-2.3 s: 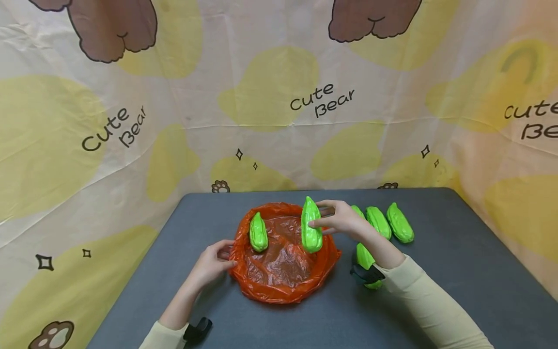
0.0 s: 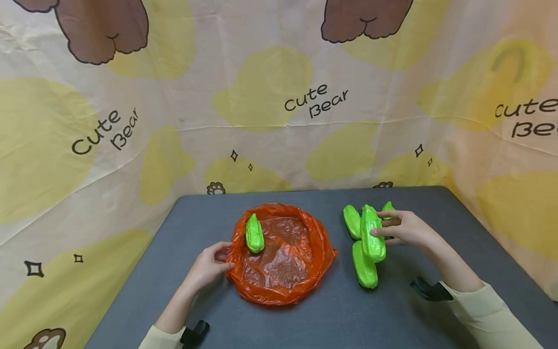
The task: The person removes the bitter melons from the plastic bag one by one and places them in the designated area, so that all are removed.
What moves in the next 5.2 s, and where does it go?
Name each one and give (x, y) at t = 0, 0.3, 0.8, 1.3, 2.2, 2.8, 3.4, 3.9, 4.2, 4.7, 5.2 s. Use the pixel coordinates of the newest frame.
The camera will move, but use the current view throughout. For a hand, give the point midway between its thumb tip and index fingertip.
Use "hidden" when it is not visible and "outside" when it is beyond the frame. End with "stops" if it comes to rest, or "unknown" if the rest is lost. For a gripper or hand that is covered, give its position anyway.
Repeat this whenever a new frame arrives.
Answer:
green bitter melon: (372, 235) (378, 238) (385, 245) (391, 256) (391, 266) (391, 266) (389, 265) stops
right hand: (370, 223) (376, 226) (384, 234) (389, 243) (388, 255) (387, 254) (387, 253) (387, 253) (385, 253) (388, 253) (394, 245)

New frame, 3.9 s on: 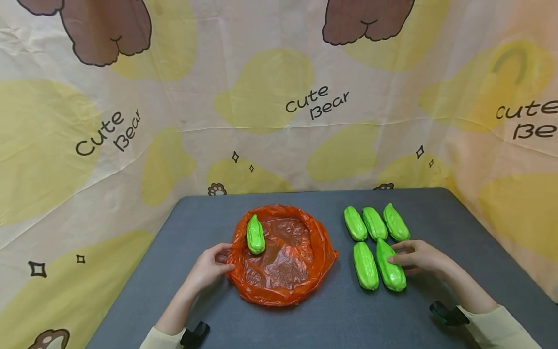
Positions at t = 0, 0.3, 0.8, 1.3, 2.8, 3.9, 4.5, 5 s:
right hand: (388, 255) (386, 254) (389, 255) (395, 246) (352, 217) (300, 220) (278, 223) (266, 226)

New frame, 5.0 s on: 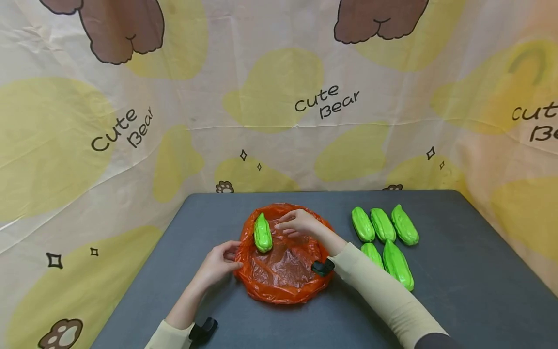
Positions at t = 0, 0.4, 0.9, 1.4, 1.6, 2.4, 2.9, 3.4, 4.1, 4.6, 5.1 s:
green bitter melon: (262, 235) (262, 235) (261, 235) (261, 235) (261, 235) (262, 235) (266, 233) (264, 231) (273, 227) (282, 226) (293, 224)
right hand: (274, 224) (267, 227) (262, 233) (261, 236) (260, 235) (261, 236) (264, 235) (262, 233) (272, 228) (281, 226) (294, 226)

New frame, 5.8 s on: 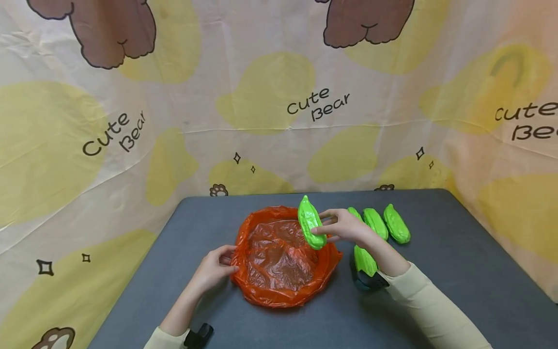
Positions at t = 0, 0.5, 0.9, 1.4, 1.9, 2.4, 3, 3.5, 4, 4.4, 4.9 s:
green bitter melon: (311, 223) (332, 223) (345, 224) (364, 228) (383, 232) (399, 238) (413, 250) (415, 263) stops
right hand: (312, 224) (333, 223) (347, 224) (366, 227) (386, 232) (403, 238) (418, 250) (421, 262) stops

